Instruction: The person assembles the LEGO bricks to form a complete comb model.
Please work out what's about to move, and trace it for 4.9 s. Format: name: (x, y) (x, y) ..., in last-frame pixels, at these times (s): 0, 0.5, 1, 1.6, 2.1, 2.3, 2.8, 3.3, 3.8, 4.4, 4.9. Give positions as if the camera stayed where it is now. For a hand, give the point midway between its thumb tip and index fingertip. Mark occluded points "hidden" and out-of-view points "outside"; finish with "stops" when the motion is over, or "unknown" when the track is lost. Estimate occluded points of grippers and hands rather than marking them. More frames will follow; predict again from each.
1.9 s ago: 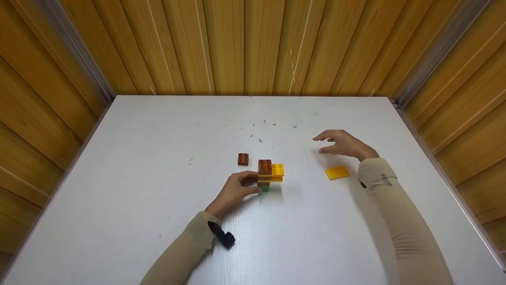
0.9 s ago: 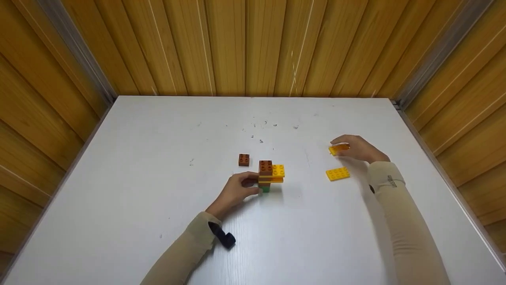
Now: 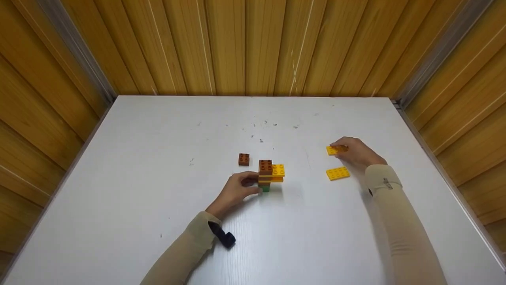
flat yellow 2x4 LEGO plate: (337, 150) (332, 151) (325, 153) (318, 152) (310, 151) (307, 151) (302, 150) (296, 150) (290, 150) (283, 152) (277, 156)
right hand: (339, 154) (333, 155) (325, 157) (318, 156) (310, 156) (308, 156) (302, 156) (296, 156) (290, 157) (284, 159) (278, 162)

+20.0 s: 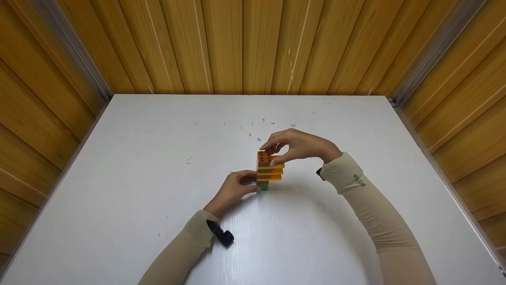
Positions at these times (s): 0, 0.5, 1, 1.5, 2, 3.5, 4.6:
flat yellow 2x4 LEGO plate: hidden hidden (335, 171) (335, 171) (335, 171) (328, 166) (315, 161)
right hand: (271, 161) (280, 155) (296, 154) (308, 158) (321, 165) (328, 172) (315, 165)

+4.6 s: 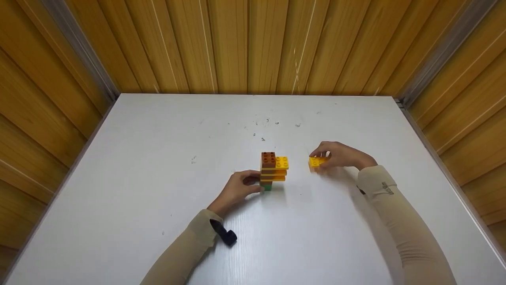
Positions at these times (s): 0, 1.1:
flat yellow 2x4 LEGO plate: (319, 162) (302, 150)
right hand: (319, 165) (300, 156)

